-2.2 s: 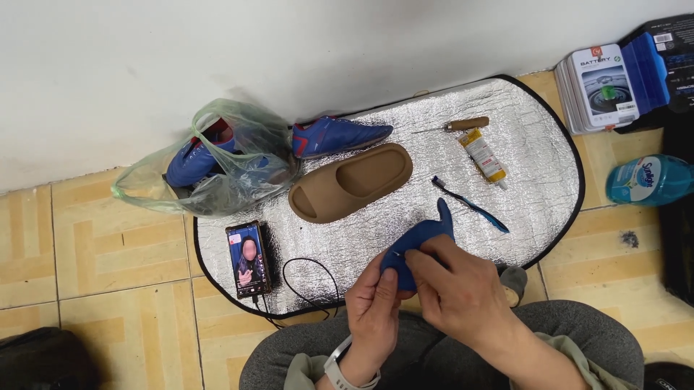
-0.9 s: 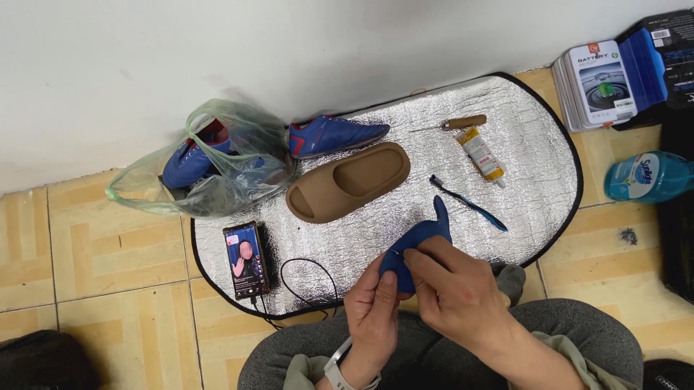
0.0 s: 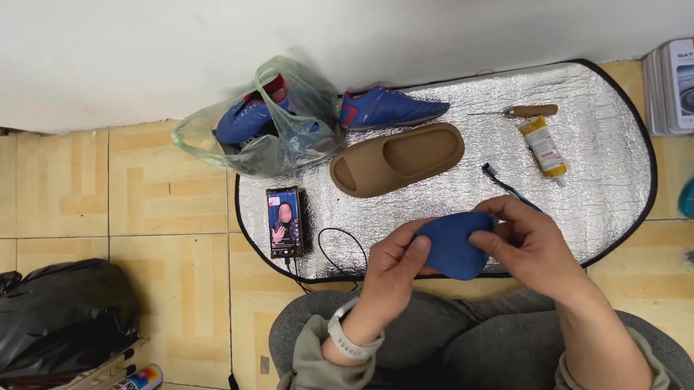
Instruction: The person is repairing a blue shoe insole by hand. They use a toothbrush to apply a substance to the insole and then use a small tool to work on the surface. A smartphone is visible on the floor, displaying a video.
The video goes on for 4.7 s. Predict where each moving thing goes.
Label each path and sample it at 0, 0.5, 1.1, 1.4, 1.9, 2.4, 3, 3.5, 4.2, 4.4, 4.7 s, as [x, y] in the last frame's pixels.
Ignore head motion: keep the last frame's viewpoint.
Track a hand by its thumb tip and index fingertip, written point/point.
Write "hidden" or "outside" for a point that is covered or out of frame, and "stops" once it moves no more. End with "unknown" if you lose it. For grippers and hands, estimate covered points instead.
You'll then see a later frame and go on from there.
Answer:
blue shoe insole: [455, 244] [468, 229] [467, 229] [467, 230] [465, 230] [461, 241] [446, 244] [450, 246] [450, 257] [461, 251] [458, 254]
wooden-handled tool with dark shaft: hidden hidden hidden hidden hidden hidden hidden [486, 233] [455, 252] stops
left hand: [418, 237]/[431, 219] [305, 214]/[256, 199] [306, 212]/[269, 211] [304, 210]/[270, 211] [308, 210]/[270, 210] [406, 251]/[413, 222] [426, 251]/[430, 233] [416, 247]/[424, 235] [426, 272]/[433, 250] [431, 272]/[438, 251] [433, 270]/[441, 250]
right hand: [477, 241]/[474, 214] [484, 227]/[486, 212] [483, 226]/[484, 211] [483, 226]/[484, 212] [482, 227]/[482, 212] [475, 235]/[474, 222] [525, 217]/[505, 201] [494, 233]/[498, 217] [468, 265]/[467, 253] [470, 270]/[462, 252] [473, 273]/[463, 257]

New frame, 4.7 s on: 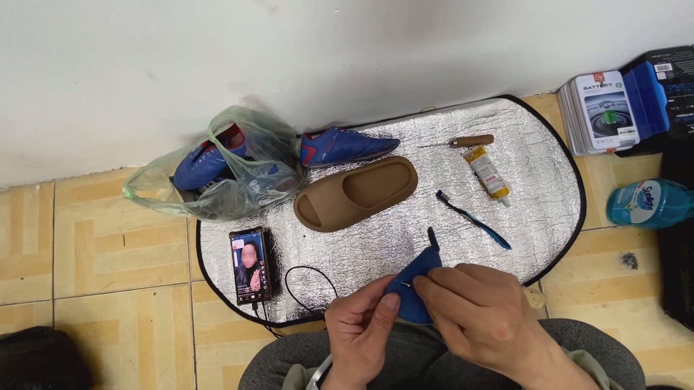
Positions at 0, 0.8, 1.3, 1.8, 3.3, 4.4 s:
blue shoe insole: [415, 282] [417, 277] [419, 278] [420, 274] [440, 257] [435, 250]
wooden-handled tool with dark shaft: [410, 286] [413, 278] [413, 284] [416, 275] [419, 280] [426, 269]
left hand: [395, 299]/[400, 278] [398, 299]/[403, 278] [397, 299]/[402, 278] [399, 298]/[403, 277] [411, 295]/[410, 264] [406, 296]/[405, 270]
right hand: [429, 300]/[417, 286] [429, 291]/[418, 280] [433, 297]/[418, 286] [430, 286]/[419, 278] [440, 300]/[426, 282] [439, 285]/[431, 275]

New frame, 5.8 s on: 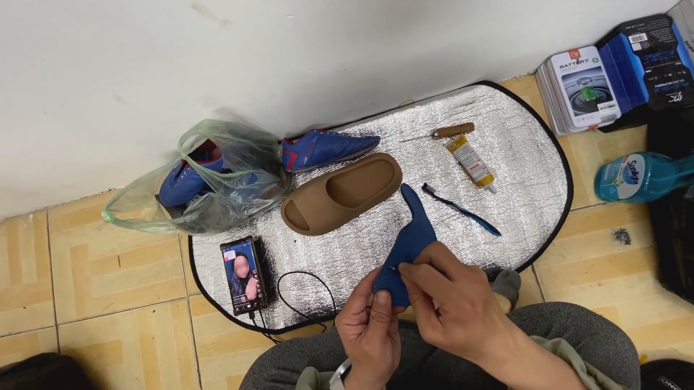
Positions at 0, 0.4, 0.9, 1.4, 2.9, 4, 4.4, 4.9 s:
blue shoe insole: [407, 249] [407, 250] [406, 249] [406, 249] [403, 256] [391, 271] [392, 275] [393, 277]
right hand: [409, 286]/[399, 276] [412, 290]/[397, 278] [408, 288]/[398, 277] [405, 296]/[391, 281] [403, 288]/[391, 279] [401, 274]/[391, 264] stops

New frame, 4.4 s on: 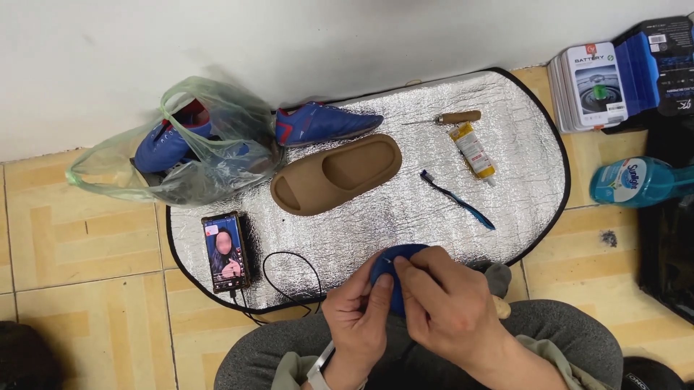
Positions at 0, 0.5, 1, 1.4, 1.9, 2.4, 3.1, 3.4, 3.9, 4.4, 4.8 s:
blue shoe insole: [395, 271] [396, 274] [397, 275] [397, 275] [398, 273] [399, 279] [398, 284] [408, 295] [356, 281] [357, 293] [359, 276]
blue and white toothbrush: [458, 199] [458, 199] [458, 199] [458, 199] [458, 199] [458, 199] [458, 199] [458, 199] [458, 199] [453, 188] [378, 261]
wooden-handled tool with dark shaft: [393, 262] [403, 272] [414, 295] [435, 311] [451, 302] [430, 309] [424, 323] [505, 301] [407, 211] [425, 219] [425, 219]
left hand: [387, 282]/[385, 253] [389, 282]/[388, 254] [390, 281]/[389, 254] [387, 281]/[386, 253] [387, 280]/[388, 252] [390, 281]/[394, 253] [390, 287]/[391, 256] [386, 285]/[385, 257] [334, 269]/[324, 241] [334, 279]/[324, 249] [333, 269]/[322, 241]
right hand: [406, 277]/[397, 266] [410, 273]/[400, 264] [407, 279]/[400, 267] [407, 280]/[399, 268] [409, 285]/[399, 270] [414, 293]/[397, 275] [412, 292]/[401, 275] [441, 252]/[439, 244] [403, 207]/[404, 201] [459, 210]/[462, 200] [420, 256]/[403, 246]

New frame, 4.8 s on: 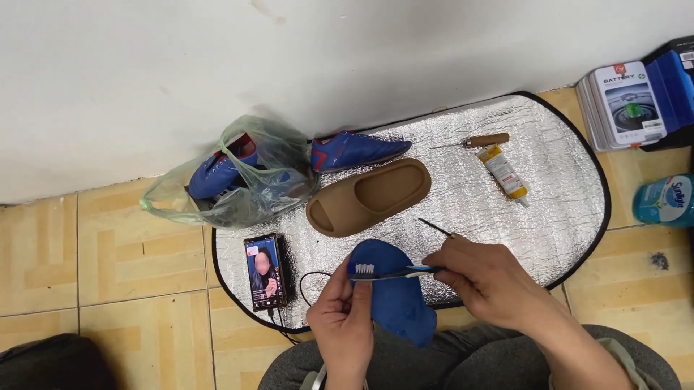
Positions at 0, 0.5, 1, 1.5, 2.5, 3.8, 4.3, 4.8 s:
blue and white toothbrush: [410, 271] [447, 223] [447, 210] [418, 260] [455, 228] [474, 229] [459, 248] [471, 253]
left hand: [366, 282]/[356, 256] [367, 282]/[355, 258] [366, 283]/[355, 258] [361, 283]/[346, 261] [360, 286]/[347, 264] [356, 283]/[342, 262] stops
right hand: [448, 271]/[432, 261] [458, 243]/[446, 234] [457, 233]/[444, 224] [441, 254]/[427, 248] [446, 240]/[432, 234] [450, 231]/[441, 226] [437, 241]/[427, 239] [443, 242]/[433, 237]

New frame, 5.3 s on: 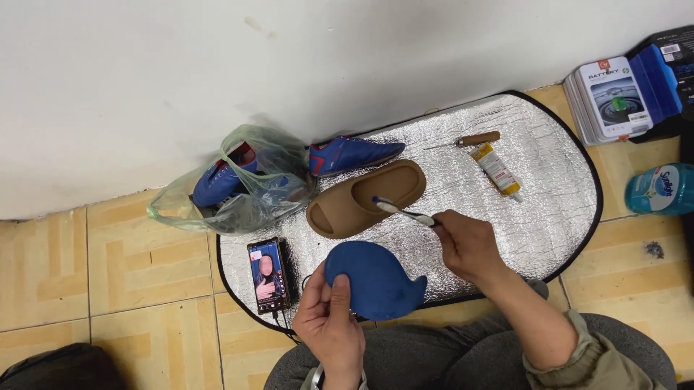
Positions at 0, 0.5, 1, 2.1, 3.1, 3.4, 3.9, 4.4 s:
blue shoe insole: [371, 281] [381, 285] stops
blue and white toothbrush: [422, 218] [403, 255] [417, 234] [396, 274] [395, 275] [445, 195] [456, 213] [456, 213]
wooden-handled tool with dark shaft: [430, 220] [430, 220] [430, 220] [430, 220] [430, 220] [430, 220] [447, 236] [419, 232]
left hand: [343, 281]/[329, 260] [354, 283]/[343, 263] [354, 283]/[342, 262] [357, 283]/[343, 260] [359, 284]/[348, 259] [360, 279]/[351, 257] stops
right hand: [438, 231]/[428, 227] [426, 247]/[417, 240] [437, 239]/[427, 233] [426, 263]/[412, 259] [424, 263]/[411, 260] [452, 218]/[460, 214] [448, 245]/[460, 226] [442, 256]/[430, 237]

